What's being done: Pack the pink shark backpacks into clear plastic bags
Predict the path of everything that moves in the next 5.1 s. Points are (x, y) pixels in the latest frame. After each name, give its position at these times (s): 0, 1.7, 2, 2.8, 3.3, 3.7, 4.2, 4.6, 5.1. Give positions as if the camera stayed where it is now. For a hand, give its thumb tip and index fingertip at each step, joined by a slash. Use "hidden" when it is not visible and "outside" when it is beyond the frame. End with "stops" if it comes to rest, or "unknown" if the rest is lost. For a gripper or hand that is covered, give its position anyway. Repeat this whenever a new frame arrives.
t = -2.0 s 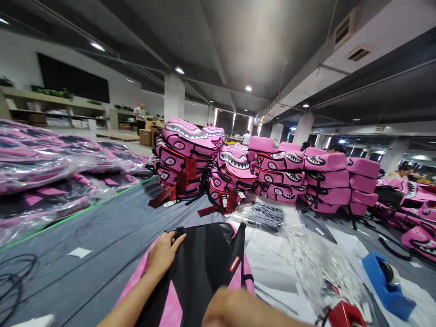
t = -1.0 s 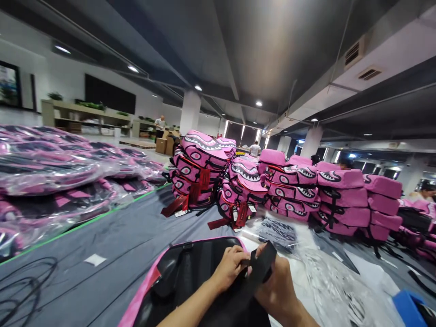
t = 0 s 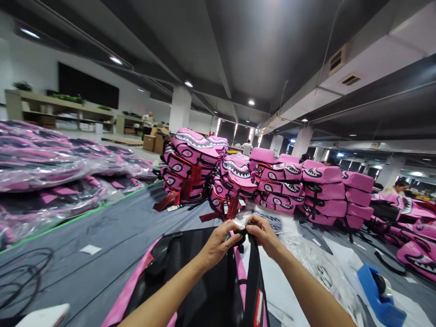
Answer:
pink and black shark backpack: (191, 291) (188, 291) (184, 293) outside (180, 315) (181, 316) (183, 315) (182, 313) (180, 311)
right hand: (244, 228)/(246, 227) (204, 239)/(209, 228) (203, 243)/(207, 232) (200, 272)/(201, 260) (198, 249)/(203, 244) (192, 289)/(192, 267) (201, 275)/(197, 264) outside outside

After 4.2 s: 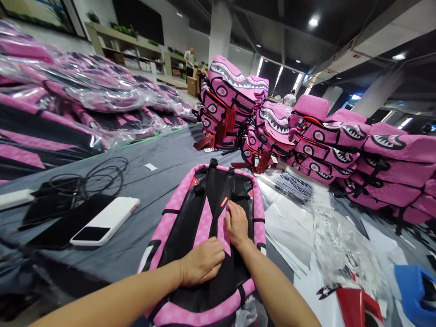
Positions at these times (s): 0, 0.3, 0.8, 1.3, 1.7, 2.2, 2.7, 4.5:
pink and black shark backpack: (213, 234) (212, 233) (211, 230) (212, 238) (210, 231) (206, 200) (207, 203) (215, 215)
left hand: (220, 260)/(219, 266) (219, 249)/(219, 248) (219, 240)/(222, 216) (222, 239)/(221, 213) (226, 231)/(225, 208) unknown
right hand: (229, 212)/(226, 202) outside/(191, 315) (190, 319)/(194, 305) (239, 207)/(236, 199) (202, 189)/(198, 189) (218, 186)/(208, 186) (213, 185)/(203, 183) (284, 175)/(285, 177)

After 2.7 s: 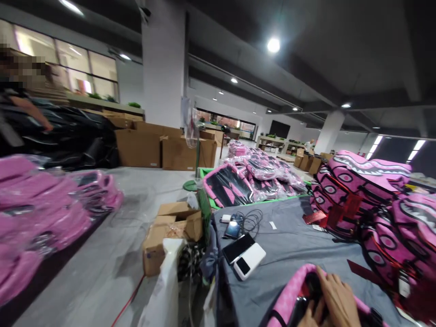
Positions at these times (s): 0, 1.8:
pink and black shark backpack: (317, 307) outside
left hand: outside/(334, 302) outside
right hand: (327, 283)/(314, 271) outside

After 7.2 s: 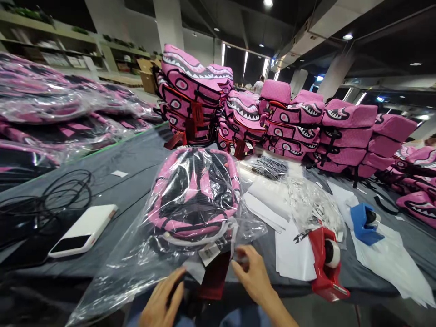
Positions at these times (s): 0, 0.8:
left hand: (186, 279)/(192, 264) (234, 255)/(251, 257)
right hand: (235, 257)/(237, 251) (242, 281)/(243, 280)

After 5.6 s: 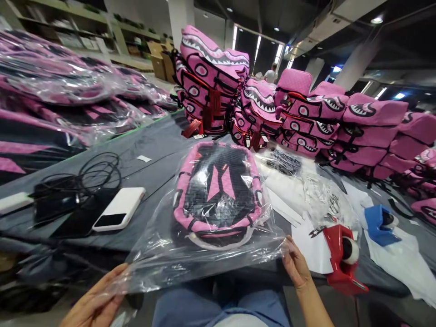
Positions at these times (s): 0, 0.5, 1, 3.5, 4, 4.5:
clear plastic bag: (215, 211) (215, 206) (216, 203) hidden (217, 199) (214, 199)
strip of clear tape: hidden hidden hidden (358, 302) (245, 223) hidden
right hand: (286, 246)/(288, 237) (293, 232)/(286, 241) (280, 223)/(276, 225) (358, 291)/(351, 305) (241, 236)/(248, 233) (240, 218)/(243, 210)

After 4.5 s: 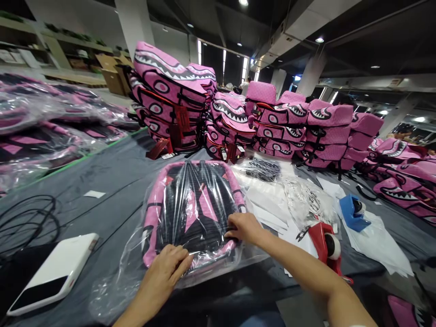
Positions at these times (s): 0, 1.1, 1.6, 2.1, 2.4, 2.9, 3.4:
clear plastic bag: (191, 225) (199, 218) (197, 217) (197, 215) (195, 221) (190, 221) (187, 223)
strip of clear tape: hidden hidden (342, 266) (326, 296) (254, 291) (174, 263) (175, 268)
left hand: (195, 253)/(187, 270) (156, 265)/(153, 270) (156, 263)/(152, 270) (157, 260)/(154, 268) (159, 258)/(157, 265) (160, 255)/(160, 262) (158, 255)/(160, 260)

